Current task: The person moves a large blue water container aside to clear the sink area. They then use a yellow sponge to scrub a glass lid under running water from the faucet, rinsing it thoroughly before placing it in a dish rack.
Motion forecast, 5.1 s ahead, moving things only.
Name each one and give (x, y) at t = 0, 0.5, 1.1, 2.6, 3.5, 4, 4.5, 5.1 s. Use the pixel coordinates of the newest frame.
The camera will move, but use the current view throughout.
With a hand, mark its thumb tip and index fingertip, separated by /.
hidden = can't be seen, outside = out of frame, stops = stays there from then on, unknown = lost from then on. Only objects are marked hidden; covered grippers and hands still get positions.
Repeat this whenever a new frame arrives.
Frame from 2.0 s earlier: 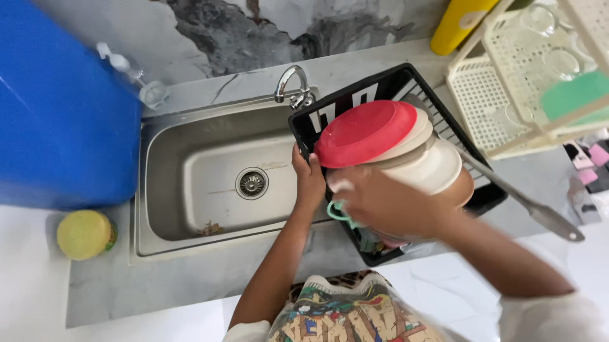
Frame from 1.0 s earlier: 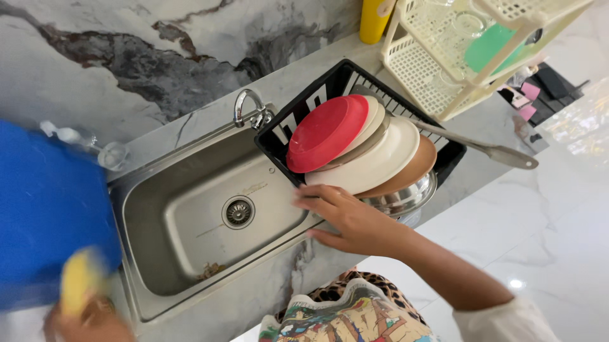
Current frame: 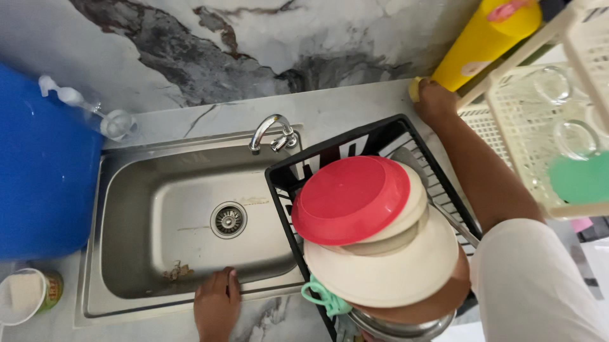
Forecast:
round yellow sponge: (418, 89) (359, 102) (330, 78) (299, 110) (201, 296) (204, 302) (210, 303) (210, 294)
black dish rack with dishes: (373, 228) (373, 228) (373, 228) (373, 228) (373, 228) (379, 226) (382, 213) (383, 230)
left hand: (234, 280)/(233, 275) (231, 283)/(232, 281) (232, 285)/(232, 286) (238, 281)/(238, 270) (198, 271)/(190, 252) (198, 273)/(190, 258) (196, 274)/(187, 259) (192, 273)/(178, 255)
right hand: (418, 107)/(423, 89) (363, 116)/(364, 112) (335, 79)/(338, 75) (327, 64)/(305, 54) outside/(474, 326) (437, 309)/(457, 297) (438, 293)/(458, 283) (439, 308)/(455, 315)

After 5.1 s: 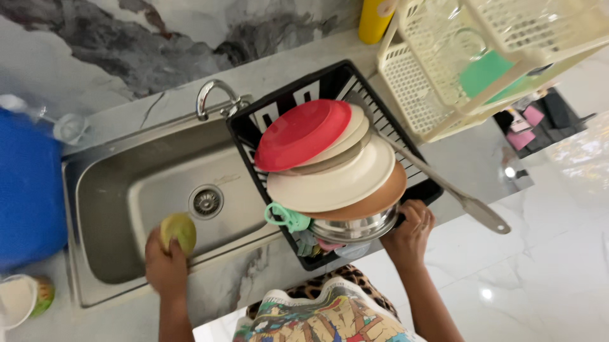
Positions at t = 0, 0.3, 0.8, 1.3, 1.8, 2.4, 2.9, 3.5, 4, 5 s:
round yellow sponge: (178, 234) (251, 200) (251, 181) (252, 164) (214, 217) (221, 222) (219, 222) stops
black dish rack with dishes: (333, 163) (333, 162) (338, 141) (337, 115) (325, 96) (321, 87) (323, 92) stops
cream tiered plastic rack: (471, 62) (471, 62) (471, 62) (471, 62) (471, 62) (471, 62) (471, 62) (477, 55) (479, 55) (364, 136)
left hand: (172, 245)/(156, 233) (249, 182)/(252, 184) (269, 141)/(272, 156) (249, 158)/(248, 159) (216, 230)/(218, 222) (219, 231)/(225, 227) (217, 231)/(222, 227) (217, 232)/(224, 226) (218, 232)/(225, 224) (218, 230)/(220, 221)
right hand: (393, 217)/(403, 217) (384, 215)/(402, 215) (375, 204)/(396, 197) (365, 181)/(395, 160) (352, 165)/(384, 135) (349, 151)/(383, 118) (379, 147)/(405, 131) (429, 133)/(455, 128) (428, 134)/(435, 134) (361, 173)/(396, 160)

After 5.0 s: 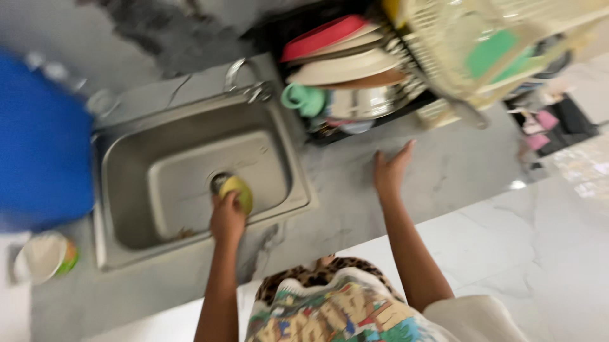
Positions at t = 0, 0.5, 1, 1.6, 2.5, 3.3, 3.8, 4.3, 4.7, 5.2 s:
round yellow sponge: (235, 195) (211, 193) (149, 223) (146, 224) (143, 225) (229, 155) (259, 147) (250, 151) (242, 161) hidden
left hand: (237, 206)/(238, 198) (209, 205)/(210, 193) (160, 242)/(153, 232) (152, 242)/(150, 237) (147, 242)/(148, 237) (229, 161)/(227, 144) (262, 148)/(254, 145) (251, 155)/(243, 141) (251, 150)/(253, 149) (228, 159)/(226, 164)
right hand: (378, 157)/(413, 146) (241, 209)/(255, 198) (324, 222)/(345, 184) (220, 165)/(223, 144) (240, 121)/(233, 104) (269, 198)/(283, 200) stops

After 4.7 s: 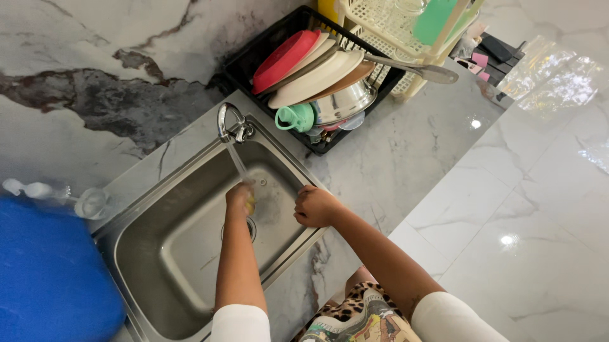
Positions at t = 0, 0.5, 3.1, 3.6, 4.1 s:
round yellow sponge: (248, 201) hidden (330, 215) (328, 210) (327, 189)
left hand: (253, 187)/(254, 186) (234, 205)/(232, 211) (347, 202)/(328, 199) (348, 197)/(331, 194) (347, 191)/(337, 175)

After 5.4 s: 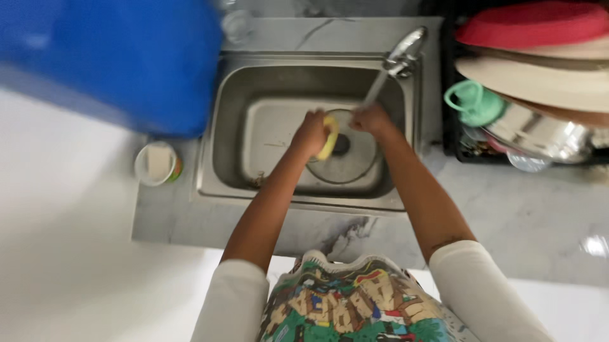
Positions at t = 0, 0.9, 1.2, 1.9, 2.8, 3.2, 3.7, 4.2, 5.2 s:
round yellow sponge: (326, 138) (349, 118) (304, 142) (333, 162) (312, 165) (331, 133) (365, 114) (358, 113) (260, 160)
left hand: (335, 131)/(332, 116) (355, 112)/(361, 100) (315, 155)/(304, 138) (354, 154)/(343, 138) (330, 153)/(322, 143) (341, 136)/(329, 106) (373, 98)/(361, 99) (374, 110)/(365, 81) (270, 156)/(255, 144)
right hand: (352, 126)/(352, 125) (342, 153)/(364, 140) (330, 153)/(372, 136) (355, 139)/(378, 149) (328, 165)/(332, 155) (355, 104)/(352, 97) (368, 106)/(373, 99) (366, 111)/(372, 97) (368, 102)/(393, 72)

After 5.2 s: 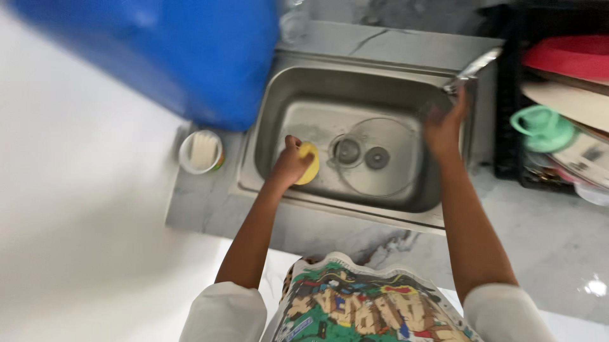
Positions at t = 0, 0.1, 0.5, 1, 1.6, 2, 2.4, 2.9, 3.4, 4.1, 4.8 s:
round yellow sponge: (304, 162) (285, 163) (197, 144) (218, 152) (212, 147) (212, 153) (209, 152) (204, 147) (205, 149) (191, 142) (365, 135)
glass pot lid: (377, 158) (377, 158) (381, 156) (381, 155) (381, 154) (381, 156) (380, 155) (380, 152) (376, 150) (370, 150) (341, 128)
left hand: (315, 159)/(301, 146) (290, 160)/(278, 152) (227, 148)/(197, 140) (231, 162)/(217, 157) (221, 157)/(221, 153) (207, 146)/(208, 151) (213, 154)/(189, 146) (208, 155)/(197, 148) (211, 165)/(186, 138) (192, 150)/(187, 136) (363, 145)/(356, 120)
right hand: (422, 116)/(454, 88) (405, 149)/(426, 125) (390, 187)/(410, 168) (389, 191)/(400, 179) (391, 191)/(402, 176) (387, 192)/(400, 180) (388, 191)/(398, 180) (394, 194)/(398, 179) (397, 185)/(400, 167) (380, 168)/(383, 165) (383, 145)/(379, 148)

